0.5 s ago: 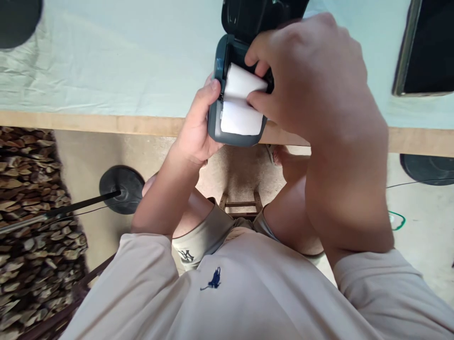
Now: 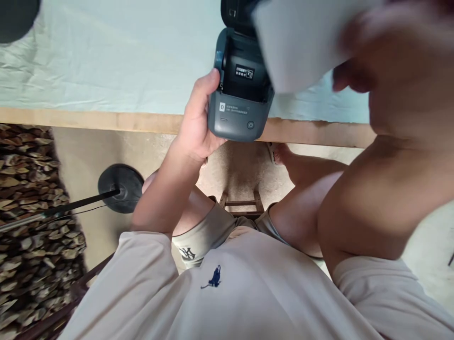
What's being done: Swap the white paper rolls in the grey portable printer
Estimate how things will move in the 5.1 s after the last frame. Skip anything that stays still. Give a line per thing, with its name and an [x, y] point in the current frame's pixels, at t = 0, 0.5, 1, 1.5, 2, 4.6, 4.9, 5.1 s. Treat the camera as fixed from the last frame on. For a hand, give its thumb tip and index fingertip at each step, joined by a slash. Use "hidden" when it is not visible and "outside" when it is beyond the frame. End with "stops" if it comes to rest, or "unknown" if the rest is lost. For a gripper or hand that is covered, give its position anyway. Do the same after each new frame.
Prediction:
grey portable printer: [241, 81] [241, 77] [241, 78] [240, 79] [239, 84] [227, 75] [244, 81] [249, 88]
white paper roll with wide black core: [280, 64] [317, 43] [356, 21] [365, 16] [381, 8] stops
white paper roll with narrow core: [299, 43] [299, 43] [299, 43] [322, 3] [248, 68] [221, 106] [244, 84] [254, 92]
left hand: [217, 65]/[249, 80] [212, 64]/[247, 69] [211, 63]/[253, 65] [209, 66]/[245, 74] [216, 69]/[250, 72] [188, 64]/[235, 56] [214, 69]/[253, 72] [230, 79]/[254, 76]

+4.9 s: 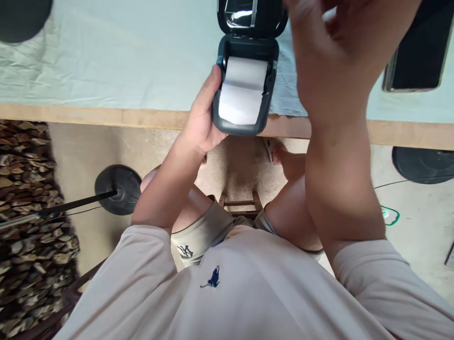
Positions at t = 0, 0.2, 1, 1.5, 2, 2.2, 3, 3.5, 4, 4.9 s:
white paper roll with wide black core: [363, 12] [363, 12] [363, 12] [363, 12] [363, 12] [363, 12] [363, 12] [349, 28] [323, 38] [253, 66]
white paper roll with narrow core: [245, 79] [254, 87] [254, 87] [257, 87] [336, 22] [325, 18] [321, 33] stops
left hand: [218, 66]/[254, 68] [233, 74]/[254, 71] [234, 77]/[254, 78] [236, 77]/[256, 79] [215, 66]/[249, 68] [216, 68]/[249, 64] [218, 66]/[252, 68] [219, 68]/[253, 63] [220, 67]/[254, 66] [229, 70]/[249, 73]
right hand: outside/[279, 22] [271, 83]/[253, 65] [267, 90]/[255, 74] [273, 92]/[263, 68] [342, 2]/[332, 11] [312, 31]/outside [313, 30]/[315, 18] [344, 54]/[362, 11] unknown

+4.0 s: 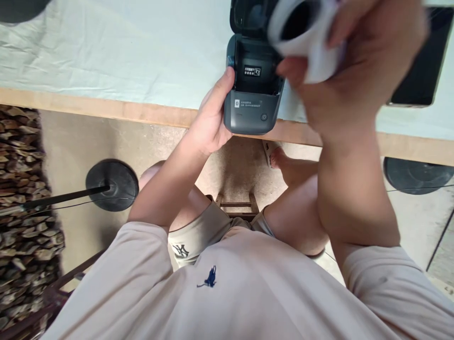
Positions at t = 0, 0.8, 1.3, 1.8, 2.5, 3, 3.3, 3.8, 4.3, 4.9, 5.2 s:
grey portable printer: [255, 79] [255, 84] [251, 78] [254, 79] [248, 82] [246, 81] [250, 85] [260, 83] [266, 90] [258, 84] [257, 84]
white paper roll with wide black core: [333, 48] [267, 69] [245, 86] [253, 91] [240, 121] [238, 112] [233, 119] [269, 81] [274, 96] [428, 11] [360, 41]
left hand: [230, 68]/[265, 69] [240, 72]/[259, 77] [244, 89]/[250, 85] [247, 112]/[249, 76] [231, 74]/[258, 73] [209, 60]/[251, 59] [223, 63]/[248, 81] [240, 70]/[271, 67] [250, 83]/[267, 85] [235, 71]/[264, 76] [235, 72]/[263, 78]

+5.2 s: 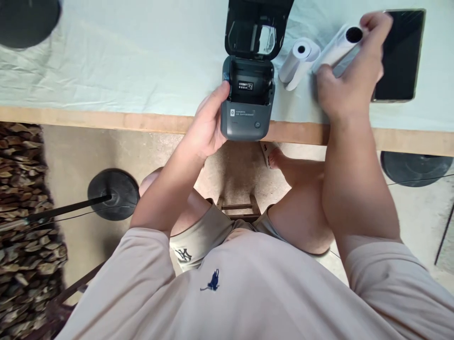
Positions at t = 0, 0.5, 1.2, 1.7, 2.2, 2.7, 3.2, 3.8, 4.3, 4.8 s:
grey portable printer: [248, 91] [249, 92] [248, 92] [244, 91] [251, 95] [240, 96] [238, 93] [256, 101] [252, 99] [244, 91]
white paper roll with wide black core: [338, 49] [333, 59] stops
white paper roll with narrow core: [297, 62] [282, 68] [257, 78] [243, 100] [250, 116] [235, 126] [231, 124] [258, 102] [264, 81] [295, 61]
left hand: [227, 81]/[253, 85] [228, 83]/[254, 85] [234, 86]/[248, 86] [229, 84]/[247, 88] [244, 121]/[235, 64] [227, 85]/[250, 82] [211, 80]/[238, 83] [237, 88]/[254, 92] [231, 86]/[251, 87] [219, 77]/[249, 75]
right hand: [330, 75]/[364, 24] [278, 71]/[284, 39] [266, 85]/[257, 55] [244, 110]/[241, 109] unknown

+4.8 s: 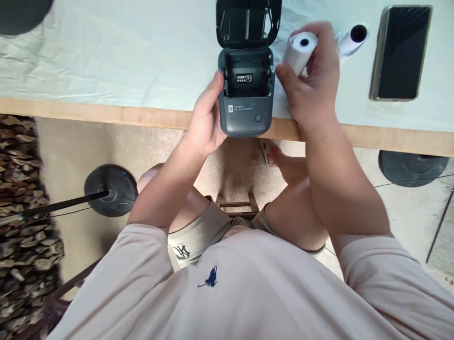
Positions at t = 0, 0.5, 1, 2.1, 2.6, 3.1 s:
grey portable printer: [245, 85] [245, 85] [249, 86] [252, 90] [244, 91] [240, 99]
white paper roll with wide black core: [352, 42] [344, 43] hidden [251, 97] [240, 120] hidden
white paper roll with narrow core: [298, 54] [290, 66] stops
left hand: [220, 69]/[250, 68] [221, 69]/[252, 71] [225, 70]/[249, 66] [247, 104]/[247, 68] [229, 90]/[241, 63] unknown
right hand: [279, 69]/[291, 47] [322, 57]/[355, 21] unknown

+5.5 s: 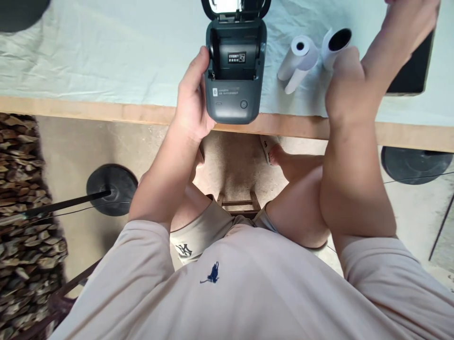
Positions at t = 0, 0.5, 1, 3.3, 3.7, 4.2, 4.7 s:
grey portable printer: [235, 66] [235, 64] [239, 68] [241, 71] [248, 72] [252, 78] [238, 62]
white paper roll with narrow core: [297, 59] [304, 41] [255, 60] [235, 103] [250, 76] [255, 82] hidden
left hand: [208, 43]/[236, 46] [205, 41]/[225, 51] [214, 44]/[229, 35] [204, 45]/[232, 42] [229, 48]/[254, 49] [237, 55]/[256, 63] [208, 38]/[245, 36]
right hand: [339, 62]/outside [292, 70]/[316, 0] [250, 83]/[264, 38] [249, 90]/[255, 6] [287, 41]/[287, 7] [269, 89]/[262, 54] unknown

